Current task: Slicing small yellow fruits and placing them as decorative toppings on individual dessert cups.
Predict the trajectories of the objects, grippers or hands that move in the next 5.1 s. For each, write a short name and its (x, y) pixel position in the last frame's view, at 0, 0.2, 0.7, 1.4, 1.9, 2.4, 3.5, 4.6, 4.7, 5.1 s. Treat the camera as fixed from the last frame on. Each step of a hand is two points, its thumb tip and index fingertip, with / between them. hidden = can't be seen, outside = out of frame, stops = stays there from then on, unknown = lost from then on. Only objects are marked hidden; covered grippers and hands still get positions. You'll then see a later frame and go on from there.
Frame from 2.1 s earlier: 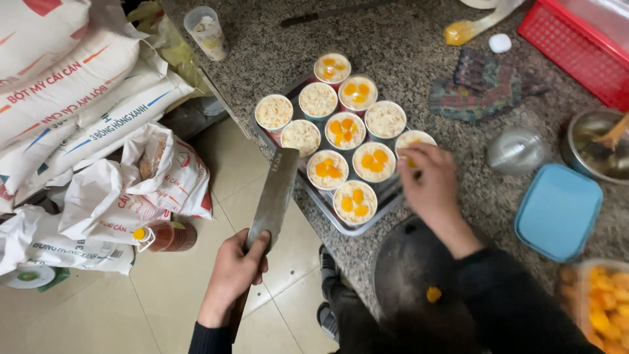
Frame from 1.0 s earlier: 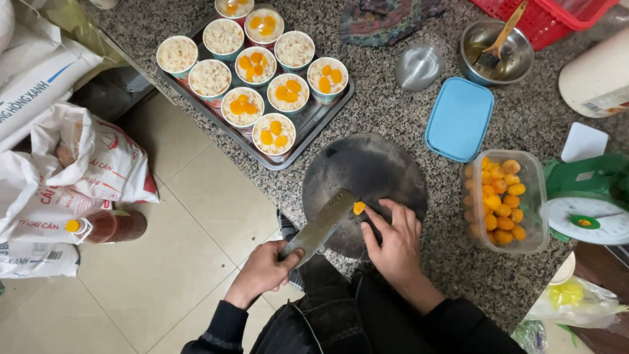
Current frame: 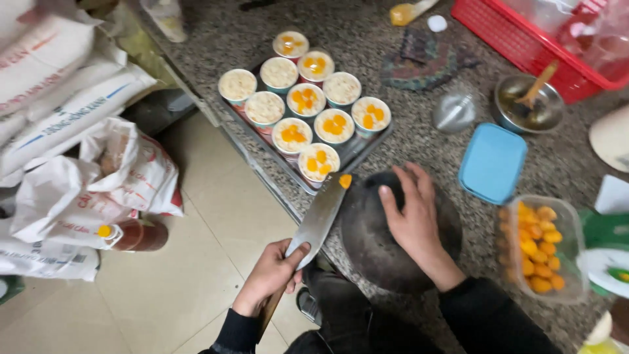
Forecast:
cleaver with wooden handle: (307, 241) (266, 211) (238, 154) (212, 162) (233, 180) (306, 224) (340, 232) (348, 239) stops
clear plastic tub of yellow fruits: (543, 248) (543, 248) (543, 248) (543, 248) (543, 248) (516, 234) (508, 235) (516, 236) (520, 236) (526, 241)
yellow fruit slice: (345, 181) (297, 148) (261, 103) (266, 99) stops
left hand: (308, 244)/(305, 260) (271, 216)/(268, 231) (241, 160)/(246, 173) (215, 166)/(223, 180) (235, 187)/(241, 197) (306, 233)/(304, 247) (340, 241)/(337, 255) (348, 248)/(340, 263) stops
right hand: (385, 191)/(394, 170) (310, 168)/(315, 139) (245, 125)/(250, 106) (253, 119)/(255, 101) (380, 162)/(382, 164) (566, 259)/(569, 250) (531, 273)/(539, 258) (543, 265)/(545, 266) (544, 254)/(546, 255) (517, 225)/(518, 211)

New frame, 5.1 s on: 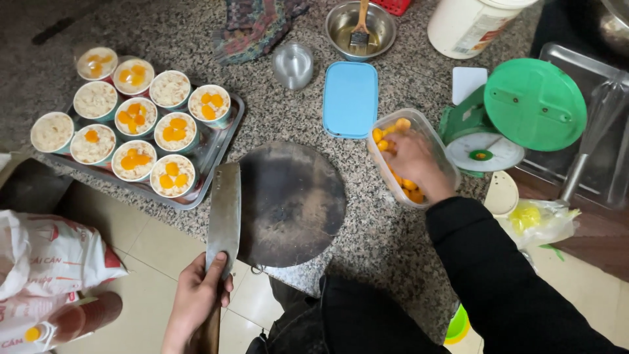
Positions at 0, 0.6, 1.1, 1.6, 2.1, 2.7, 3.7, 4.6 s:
cleaver with wooden handle: (222, 246) (224, 246) (217, 249) (221, 252) (229, 251) (251, 248) (239, 250) (255, 251)
small yellow fruit: hidden hidden hidden (314, 182) (273, 208) hidden (266, 206) (266, 204)
left hand: (223, 254)/(223, 274) (225, 255)/(226, 272) (218, 257)/(220, 276) (227, 260)/(232, 270) (231, 266)/(234, 279) (241, 273)/(247, 275) (233, 275)/(235, 281) (237, 281)/(240, 276)
right hand: (384, 151)/(385, 137) (380, 159)/(376, 145) (378, 156)/(382, 153) (308, 190)/(313, 172) (274, 221)/(271, 195) (268, 206)/(269, 206) (269, 209)/(270, 200) (273, 203)/(272, 204)

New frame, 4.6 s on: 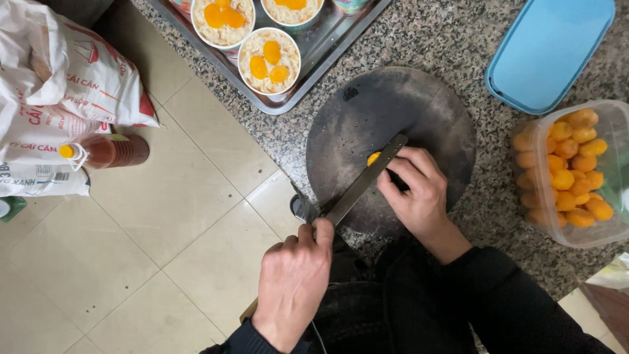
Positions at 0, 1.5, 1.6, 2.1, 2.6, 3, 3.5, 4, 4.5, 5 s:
cleaver with wooden handle: (339, 210) (343, 194) (338, 198) (339, 209) (339, 210) (338, 208) (339, 201) (328, 205) (339, 209) (342, 206)
left hand: (307, 236)/(313, 232) (319, 215)/(329, 221) (314, 220)/(319, 227) (302, 236)/(309, 236) (298, 237)/(309, 234) (293, 238)/(311, 230) (301, 229)/(318, 229) (298, 231)/(308, 229) (301, 236)/(313, 239) (301, 236)/(315, 235)

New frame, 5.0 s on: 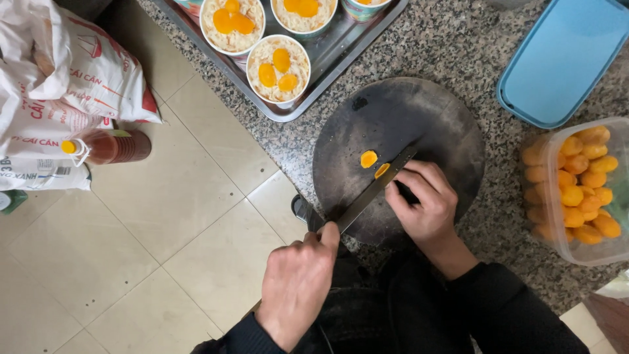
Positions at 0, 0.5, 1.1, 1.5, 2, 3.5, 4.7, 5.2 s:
cleaver with wooden handle: (348, 216) (355, 201) (300, 234) (294, 226) (291, 237) (301, 242) (292, 256) (181, 165)
small yellow fruit: (388, 173) (389, 173) (401, 172) stops
yellow fruit slice: (369, 159) (369, 159) (369, 159) (369, 159) (369, 159) (348, 178) (341, 186) (186, 45)
yellow fruit slice: (382, 170) (382, 170) (382, 170) (369, 188) (368, 190) (351, 195) (343, 204) (192, 65)
left hand: (306, 245)/(320, 245) (323, 224)/(337, 224) (296, 245)/(289, 240) (291, 243)/(275, 263) (293, 251)/(288, 268) (301, 256)/(299, 266) (295, 266)/(284, 280) (184, 173)/(195, 186)
right hand: (395, 175)/(392, 175) (391, 175)/(389, 173) (387, 184)/(388, 157) (376, 188)/(381, 162) (366, 198)/(371, 178) (361, 216)/(361, 199) (366, 204)/(368, 177) (189, 120)/(176, 64)

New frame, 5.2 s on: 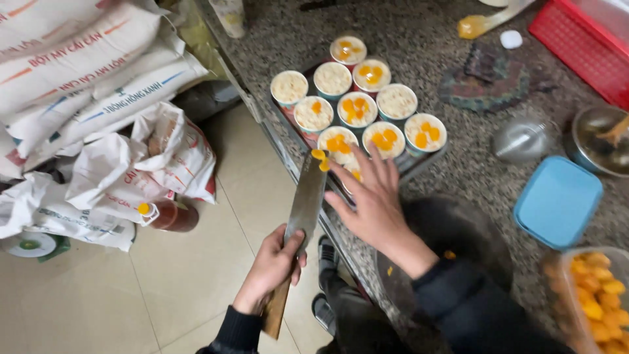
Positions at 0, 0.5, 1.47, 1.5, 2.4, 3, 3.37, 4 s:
cleaver with wooden handle: (300, 224) (287, 167) (260, 173) (260, 174) (379, 283) (397, 289) (397, 293) (408, 294)
small yellow fruit: (449, 256) hidden hidden hidden (447, 257) (436, 261) (435, 261) hidden
yellow fruit slice: (318, 154) (303, 109) (303, 112) (303, 112) (303, 112) hidden hidden hidden
yellow fruit slice: (324, 165) (311, 117) hidden hidden (316, 118) (316, 118) hidden hidden
left hand: (301, 230)/(304, 241) (288, 170)/(296, 180) (260, 181)/(264, 190) (260, 181)/(265, 190) (368, 293)/(369, 296) (387, 305)/(384, 313) (381, 308)/(387, 307) (380, 318)/(389, 303)
right hand: (328, 194)/(329, 164) (300, 137)/(304, 121) (298, 124)/(304, 109) (298, 124)/(304, 109) (445, 273)/(456, 247) (437, 269)/(445, 260) (435, 265)/(438, 262) (439, 264)/(439, 264)

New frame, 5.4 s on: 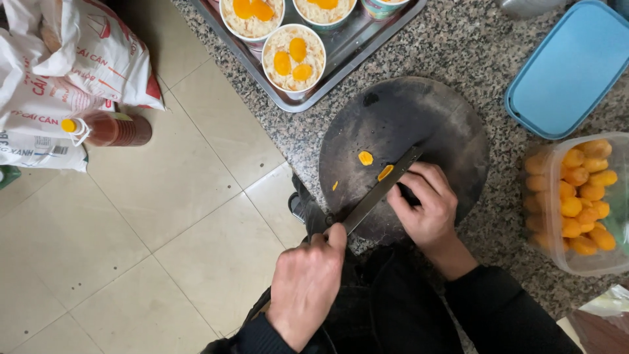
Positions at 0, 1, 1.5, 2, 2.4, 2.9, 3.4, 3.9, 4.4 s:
cleaver with wooden handle: (354, 218) (357, 215) (353, 219) (354, 217) (354, 216) (353, 210) (348, 212) (289, 228) (282, 248)
yellow fruit slice: (385, 172) (385, 172) (385, 172) (385, 172) (385, 172) (385, 172) (385, 172) (385, 172) (365, 189)
yellow fruit slice: hidden (386, 172) (386, 172) (386, 172) (386, 172) (386, 172) (386, 172) (371, 183) (367, 187)
left hand: (315, 246)/(330, 250) (329, 235)/(333, 246) (321, 241)/(328, 244) (318, 242)/(328, 245) (311, 245)/(328, 247) (311, 238)/(329, 238) (323, 234)/(323, 229) (287, 245)/(276, 270) (282, 265)/(280, 280)
right hand: (396, 178)/(394, 176) (396, 183)/(399, 181) (399, 179)/(397, 179) (397, 178)/(397, 177) (395, 178)/(396, 176) (398, 177)/(395, 175) (396, 181)/(410, 173) (380, 193)/(382, 178) (359, 190)/(358, 174)

